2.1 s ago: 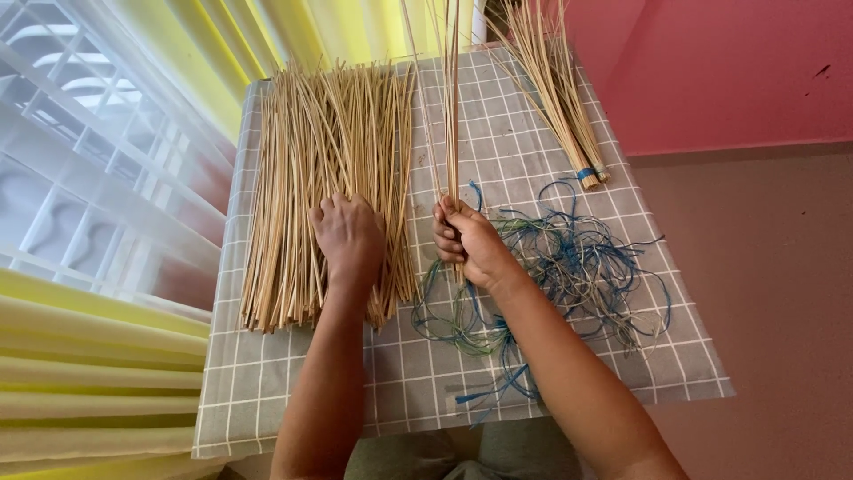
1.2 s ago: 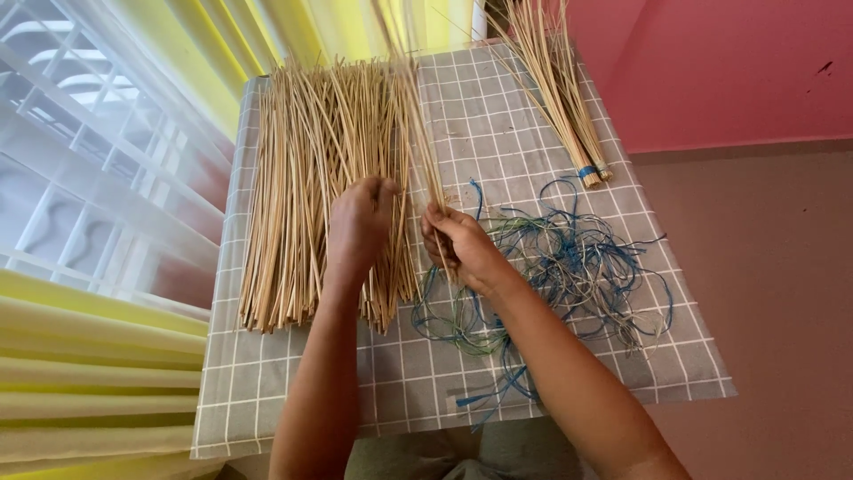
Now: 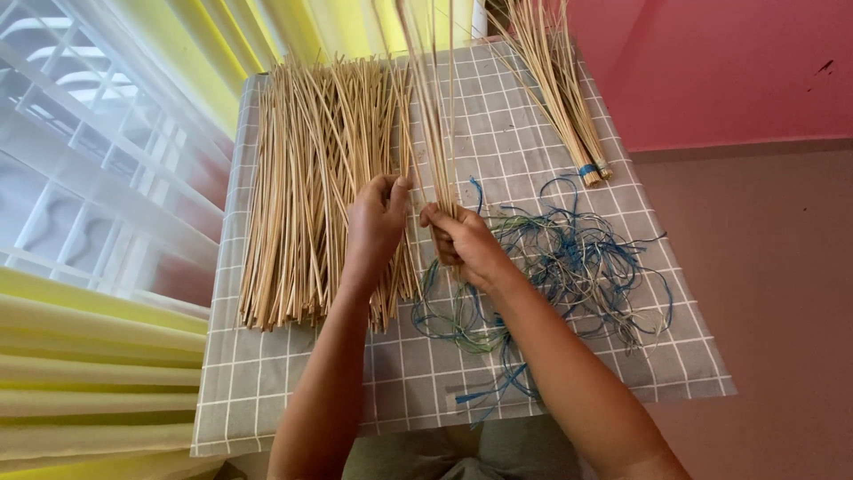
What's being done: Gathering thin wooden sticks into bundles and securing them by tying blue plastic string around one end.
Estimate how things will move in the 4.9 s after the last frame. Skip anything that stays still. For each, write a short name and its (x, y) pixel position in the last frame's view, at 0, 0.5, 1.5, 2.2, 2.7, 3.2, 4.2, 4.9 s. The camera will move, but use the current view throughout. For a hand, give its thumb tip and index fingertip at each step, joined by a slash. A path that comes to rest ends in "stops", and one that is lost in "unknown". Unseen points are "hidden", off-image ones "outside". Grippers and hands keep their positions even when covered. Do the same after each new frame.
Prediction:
untied bunch of thin wooden sticks: (436, 144) (479, 144) (479, 145) (436, 145) (458, 146) (464, 146) (448, 148) (437, 148)
left hand: (405, 181)/(410, 191) (381, 191)/(381, 199) (393, 208)/(387, 220) (420, 196)/(423, 205) (389, 222)/(366, 229) (374, 190)/(374, 200) (374, 209)/(366, 216) (389, 175)/(387, 177)
right hand: (428, 203)/(432, 224) (454, 188)/(445, 206) (455, 189)/(448, 200) (424, 208)/(429, 223) (446, 198)/(438, 211) (448, 203)/(440, 215) (437, 200)/(433, 225) (435, 196)/(420, 216)

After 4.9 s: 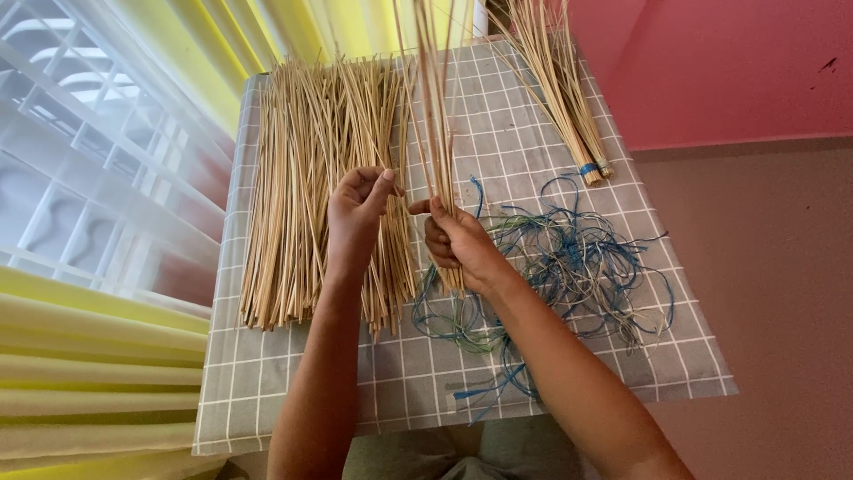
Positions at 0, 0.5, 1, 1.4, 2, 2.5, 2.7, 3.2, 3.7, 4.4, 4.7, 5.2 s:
untied bunch of thin wooden sticks: (439, 147) (443, 146) (449, 145) (435, 146) (462, 145) (466, 146) (473, 146) (473, 146) (455, 147) (476, 146) (476, 147) (445, 147)
left hand: (390, 175)/(388, 176) (384, 217)/(369, 227) (383, 183)/(388, 201) (403, 187)/(414, 198) (388, 214)/(385, 223) (425, 209)/(429, 222) (415, 234)/(389, 237) (411, 212)/(401, 220) (409, 203)/(407, 208) (395, 224)/(387, 227) (400, 202)/(393, 207) (414, 203)/(404, 212)
right hand: (437, 195)/(421, 216) (439, 197)/(437, 223) (438, 198)/(431, 220) (429, 203)/(431, 222) (447, 193)/(439, 212) (448, 196)/(440, 207) (452, 192)/(442, 206) (452, 194)/(444, 209) (437, 204)/(437, 215) (448, 194)/(449, 204) (455, 188)/(454, 201) (434, 200)/(432, 213)

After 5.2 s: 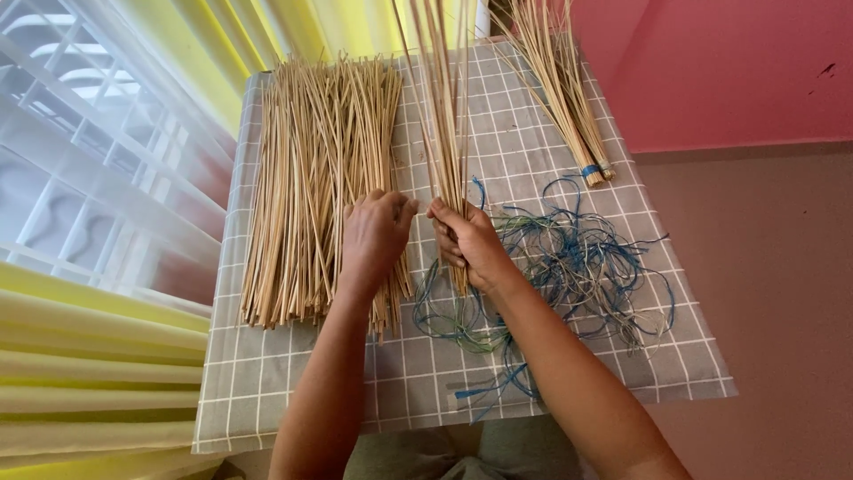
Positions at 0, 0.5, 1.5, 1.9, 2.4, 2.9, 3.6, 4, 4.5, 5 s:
untied bunch of thin wooden sticks: (448, 147) (460, 147) (472, 147) (472, 148) (472, 148) (473, 147) (452, 150) (443, 151) (489, 145) (492, 146)
left hand: (416, 203)/(406, 212) (398, 232)/(393, 237) (384, 231)/(389, 223) (392, 234)/(386, 233) (398, 233)/(388, 234) (397, 229)/(392, 237) (427, 201)/(427, 208) (417, 197)/(424, 214) (427, 269)/(420, 269) (427, 246)/(422, 251)
right hand: (437, 200)/(434, 213) (444, 198)/(441, 212) (453, 190)/(445, 205) (453, 188)/(444, 204) (454, 190)/(444, 205) (454, 190)/(446, 206) (444, 200)/(437, 216) (436, 208)/(441, 223) (469, 193)/(471, 208) (470, 192)/(467, 203)

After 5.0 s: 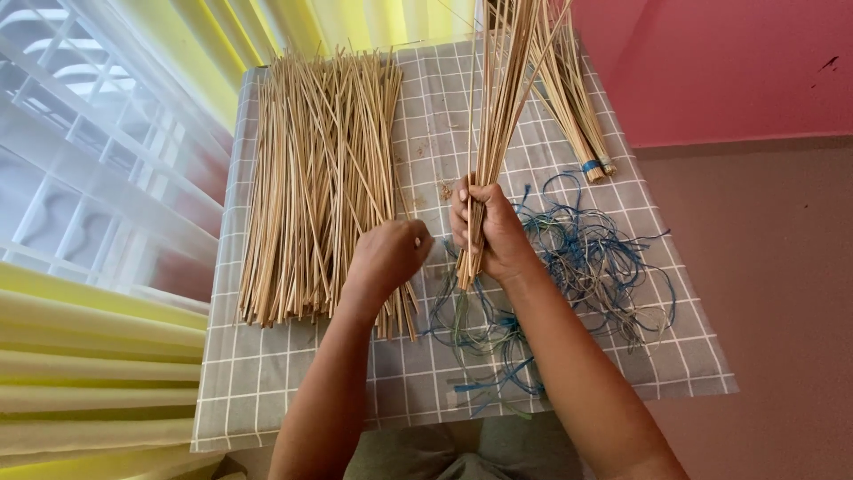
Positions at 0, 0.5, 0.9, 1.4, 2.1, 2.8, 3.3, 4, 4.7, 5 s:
untied bunch of thin wooden sticks: (492, 140) (486, 142) (442, 147) (502, 143) (482, 141) (467, 142) (474, 142) (432, 145) (454, 143) (460, 144)
left hand: (426, 241)/(421, 247) (407, 229)/(395, 244) (437, 225)/(432, 236) (393, 228)/(389, 227) (393, 216)/(386, 223) (427, 220)/(424, 226) (338, 206)/(334, 211) (403, 176)/(396, 174) (329, 184)/(328, 193) (289, 152)/(288, 155)
right hand: (470, 187)/(466, 198) (457, 194)/(449, 192) (440, 198)/(435, 219) (472, 185)/(472, 205) (455, 183)/(450, 199) (448, 188)/(439, 207) (457, 184)/(449, 209) (423, 204)/(427, 222) (439, 198)/(434, 218) (441, 195)/(433, 212)

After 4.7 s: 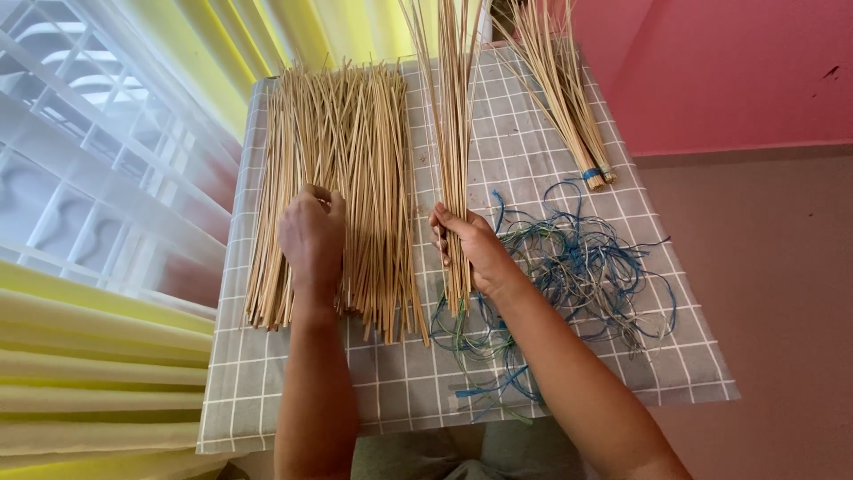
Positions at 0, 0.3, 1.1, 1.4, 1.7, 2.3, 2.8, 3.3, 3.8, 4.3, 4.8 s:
left hand: (332, 194)/(332, 202) (294, 164)/(293, 167) (376, 214)/(356, 222) (347, 207)/(341, 218) (353, 203)/(352, 200) (349, 208)/(347, 213) (346, 197)/(344, 203) (313, 165)/(319, 166) (408, 216)/(410, 211) (391, 219)/(387, 213) (407, 246)/(405, 232)

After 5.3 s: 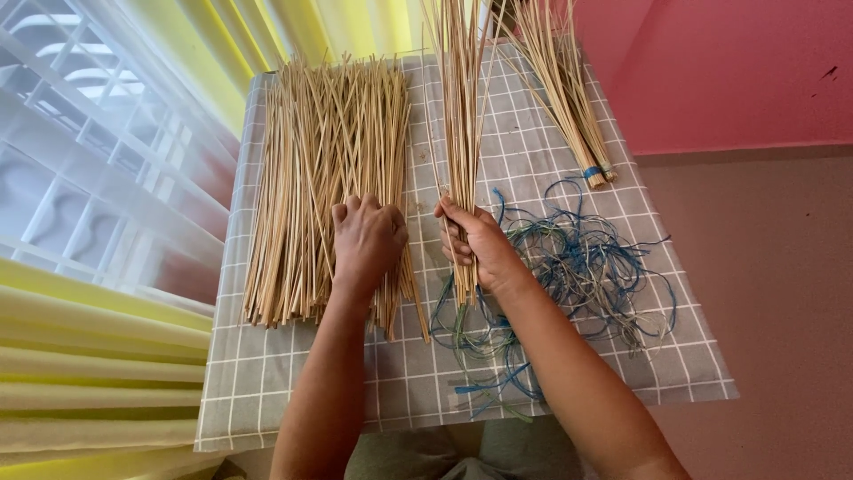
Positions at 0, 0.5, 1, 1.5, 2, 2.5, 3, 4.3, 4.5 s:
left hand: (398, 229)/(392, 231) (401, 224)/(389, 231) (418, 190)/(416, 192) (383, 229)/(395, 222) (395, 232)/(398, 235) (406, 237)/(391, 238) (404, 212)/(392, 221) (410, 226)/(398, 236) (408, 196)/(408, 201)

